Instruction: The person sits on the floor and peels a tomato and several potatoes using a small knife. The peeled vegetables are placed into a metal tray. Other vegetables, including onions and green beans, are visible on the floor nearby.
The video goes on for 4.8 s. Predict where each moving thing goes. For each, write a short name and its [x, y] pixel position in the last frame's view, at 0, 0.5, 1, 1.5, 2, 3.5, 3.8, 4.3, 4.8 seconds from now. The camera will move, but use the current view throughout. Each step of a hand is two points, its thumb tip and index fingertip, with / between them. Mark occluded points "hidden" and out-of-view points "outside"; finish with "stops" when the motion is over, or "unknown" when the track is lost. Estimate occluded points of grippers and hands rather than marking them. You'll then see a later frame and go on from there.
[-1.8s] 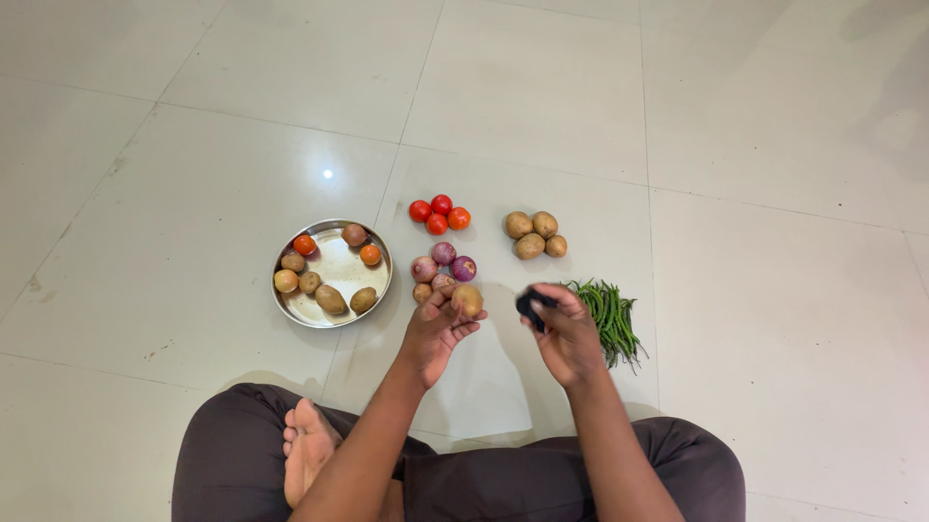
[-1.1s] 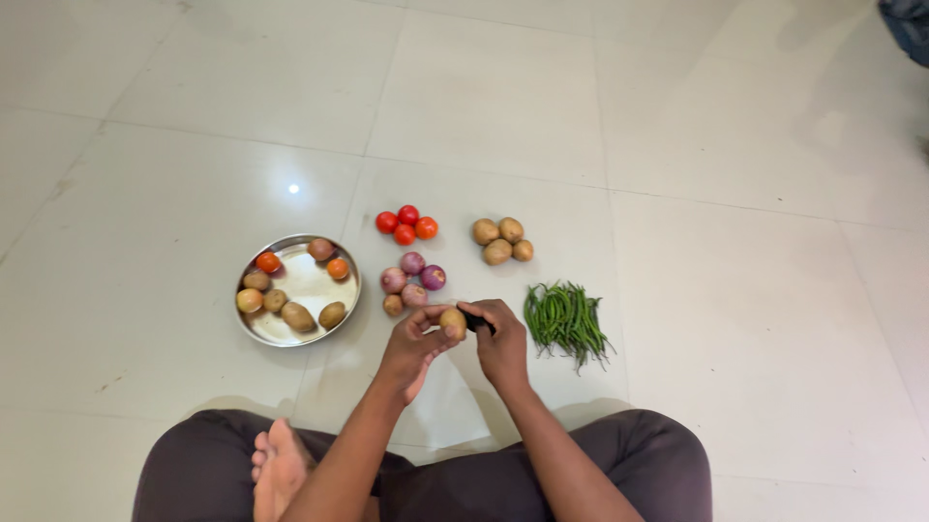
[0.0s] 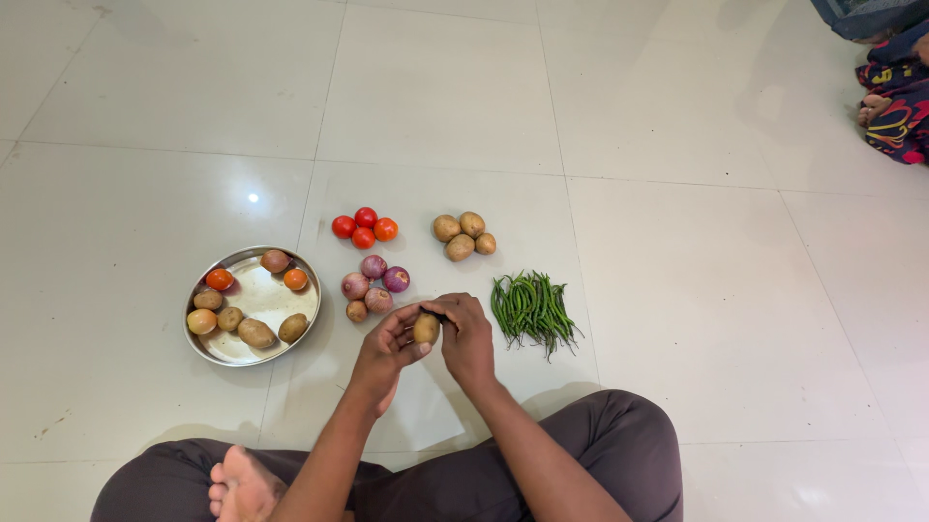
left hand: [428, 349]/[423, 308] [429, 352]/[425, 310] [429, 350]/[421, 305] [426, 348]/[418, 305] [424, 339]/[421, 313] [423, 343]/[410, 309] [421, 339]/[414, 312] [422, 341]/[413, 312] [419, 331]/[408, 305]
right hand: [447, 320]/[427, 303] [444, 325]/[423, 308] [446, 330]/[422, 313] [442, 330]/[422, 318] [439, 334]/[420, 324] [446, 320]/[428, 307] [442, 326]/[423, 309] [447, 319]/[435, 305] [442, 320]/[433, 307]

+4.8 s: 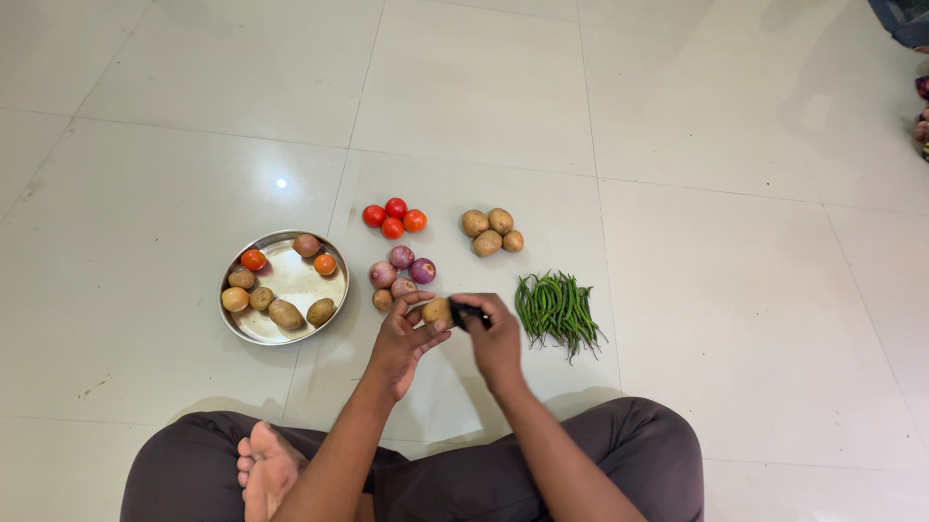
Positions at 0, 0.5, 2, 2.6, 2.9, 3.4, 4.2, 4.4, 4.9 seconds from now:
small brown potato: [438, 313] [438, 310] [421, 313] [437, 308] [447, 318] [453, 322] [446, 318] [453, 326] [450, 326]
left hand: [442, 324]/[431, 297] [439, 320]/[442, 299] [420, 317]/[420, 299] [436, 318]/[438, 299] [443, 330]/[445, 305] [449, 336]/[453, 303] [443, 328]/[447, 300] [454, 340]/[455, 307] [452, 341]/[453, 310]
right hand: [464, 315]/[456, 301] [461, 324]/[447, 310] [476, 307]/[473, 292] [473, 321]/[458, 304] [470, 313]/[454, 296] [474, 312]/[456, 296] [461, 331]/[444, 314] [474, 318]/[453, 304] [473, 320]/[452, 301]

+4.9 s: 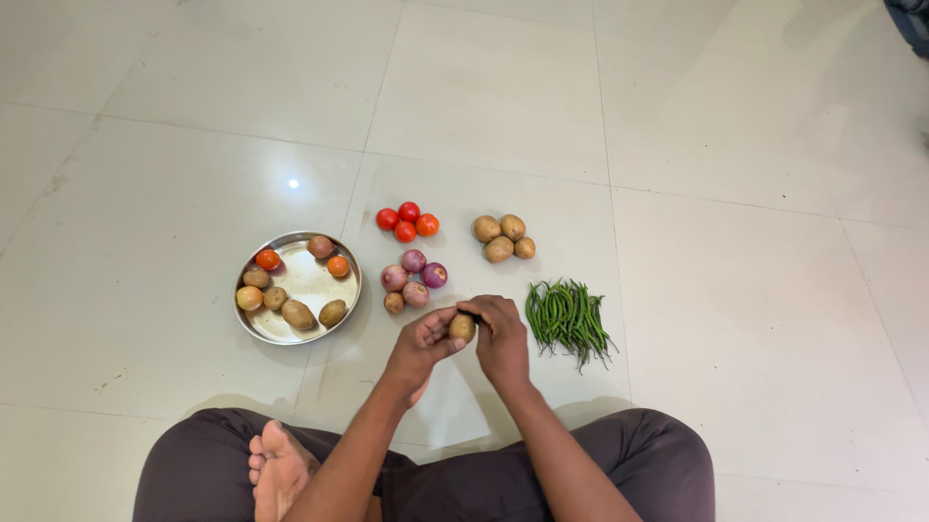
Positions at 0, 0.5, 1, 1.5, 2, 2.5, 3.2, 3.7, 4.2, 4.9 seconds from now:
small brown potato: [462, 328] [459, 324] [454, 317] [462, 321] [461, 324] [454, 321] [455, 323] [460, 320] [440, 306] [455, 319]
small black peeling tool: [480, 320] [489, 315] [498, 309] [486, 323] hidden hidden [469, 318] [476, 319] [482, 319] [472, 313]
left hand: [463, 343]/[464, 312] [463, 341]/[462, 305] [461, 336]/[459, 298] [460, 335]/[461, 301] [453, 327]/[459, 307] [447, 323]/[455, 301] [453, 330]/[456, 305] [453, 331]/[458, 304] [434, 316]/[432, 288] [452, 327]/[456, 300]
right hand: [484, 323]/[464, 303] [480, 325]/[463, 306] [503, 312]/[490, 295] [483, 319]/[469, 304] [478, 319]/[465, 303] [475, 322]/[460, 306] [470, 332]/[457, 317] [474, 329]/[458, 315] [483, 317]/[470, 305] [472, 328]/[456, 309]

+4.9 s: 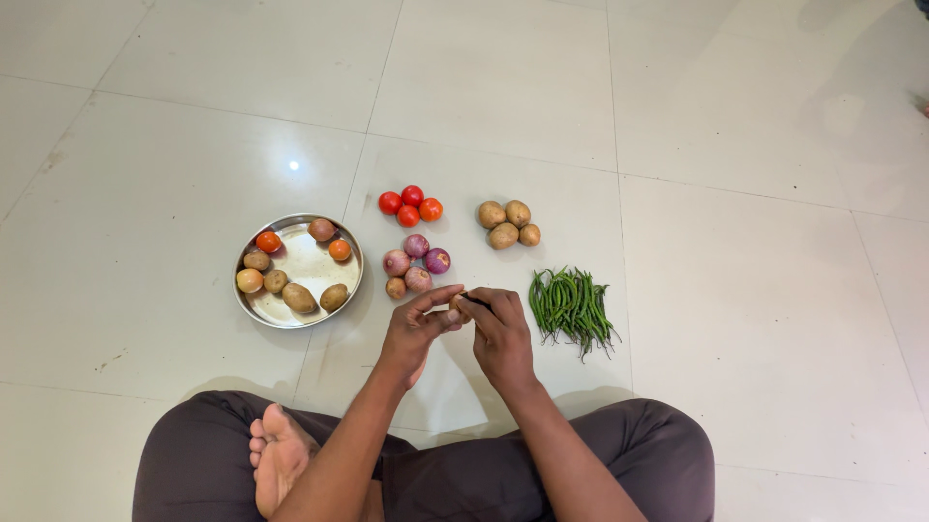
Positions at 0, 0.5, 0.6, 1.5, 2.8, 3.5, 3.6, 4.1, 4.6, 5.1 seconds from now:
small brown potato: [460, 307] [456, 292] [456, 294] [461, 299] [467, 314] [464, 309] [468, 314] [444, 295] [468, 306] [466, 307]
small black peeling tool: [478, 302] [494, 305] [493, 306] [461, 315] [492, 307] [485, 309] [484, 310] [481, 315] [489, 306] [487, 304]
left hand: [456, 316]/[461, 289] [440, 301]/[440, 278] [445, 305]/[443, 280] [455, 317]/[457, 285] [462, 336]/[466, 295] [464, 329]/[465, 291] [467, 333]/[469, 297] [435, 296]/[435, 281] [463, 318]/[461, 285] [465, 322]/[464, 290]
right hand: [477, 318]/[461, 298] [495, 307]/[482, 291] [493, 308]/[480, 289] [472, 324]/[457, 302] [491, 305]/[477, 290] [489, 310]/[475, 291] [488, 314]/[470, 297] [479, 313]/[465, 294] [490, 307]/[479, 283] [492, 306]/[475, 283]

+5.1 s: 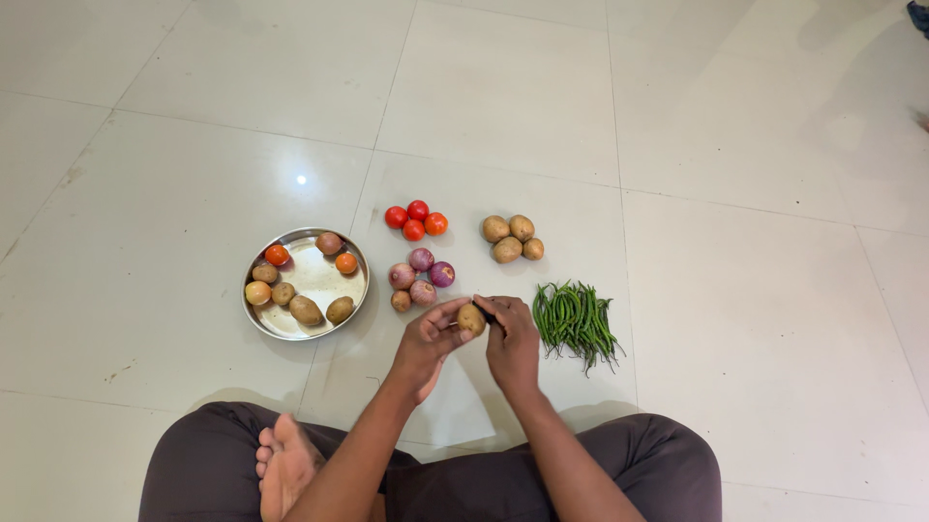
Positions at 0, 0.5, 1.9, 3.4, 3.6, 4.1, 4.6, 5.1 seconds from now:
small brown potato: [470, 320] [475, 325] [478, 329] [471, 320] [474, 324] [463, 339] [454, 315] [456, 318]
small black peeling tool: [491, 318] [497, 322] [498, 323] hidden [494, 320] [487, 322] [480, 324] [474, 328]
left hand: [469, 334]/[468, 303] [473, 335]/[473, 308] [475, 343]/[471, 304] [467, 333]/[470, 307] [467, 329]/[470, 308] [469, 354]/[465, 312] [457, 321]/[455, 300] [457, 324]/[458, 306]
right hand: [495, 320]/[479, 296] [495, 320]/[477, 301] [496, 321]/[476, 307] [495, 322]/[477, 305] [493, 319]/[480, 300] [477, 340]/[458, 325] [487, 332]/[474, 308] [468, 334]/[469, 308]

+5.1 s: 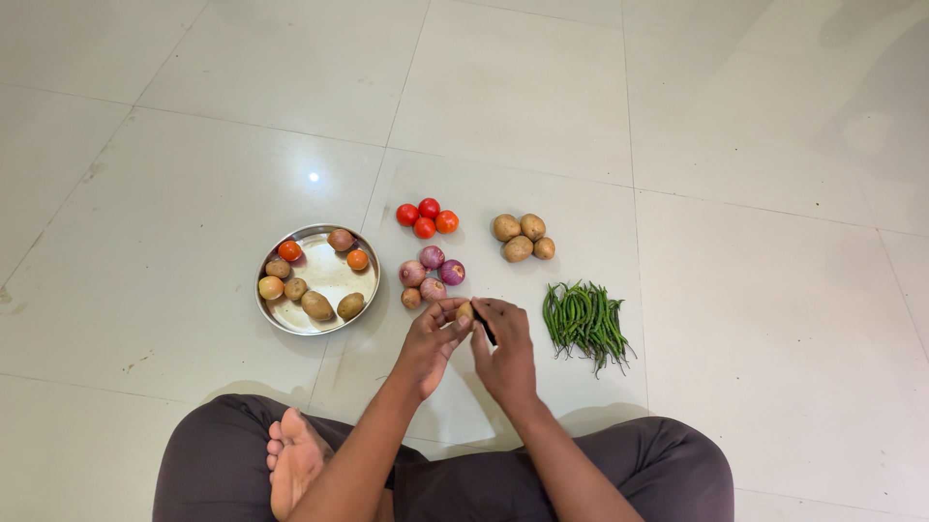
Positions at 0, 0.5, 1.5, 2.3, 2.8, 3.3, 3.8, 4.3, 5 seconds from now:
small black peeling tool: [483, 323] [491, 324] [478, 311] [476, 305] [475, 310] hidden hidden hidden [498, 307]
right hand: [477, 329]/[478, 304] [489, 322]/[482, 300] [490, 323]/[478, 303] [488, 326]/[477, 306] [486, 330]/[470, 312] [484, 327]/[467, 310] [490, 328]/[475, 311] [488, 325]/[474, 306] [499, 306]/[486, 292]

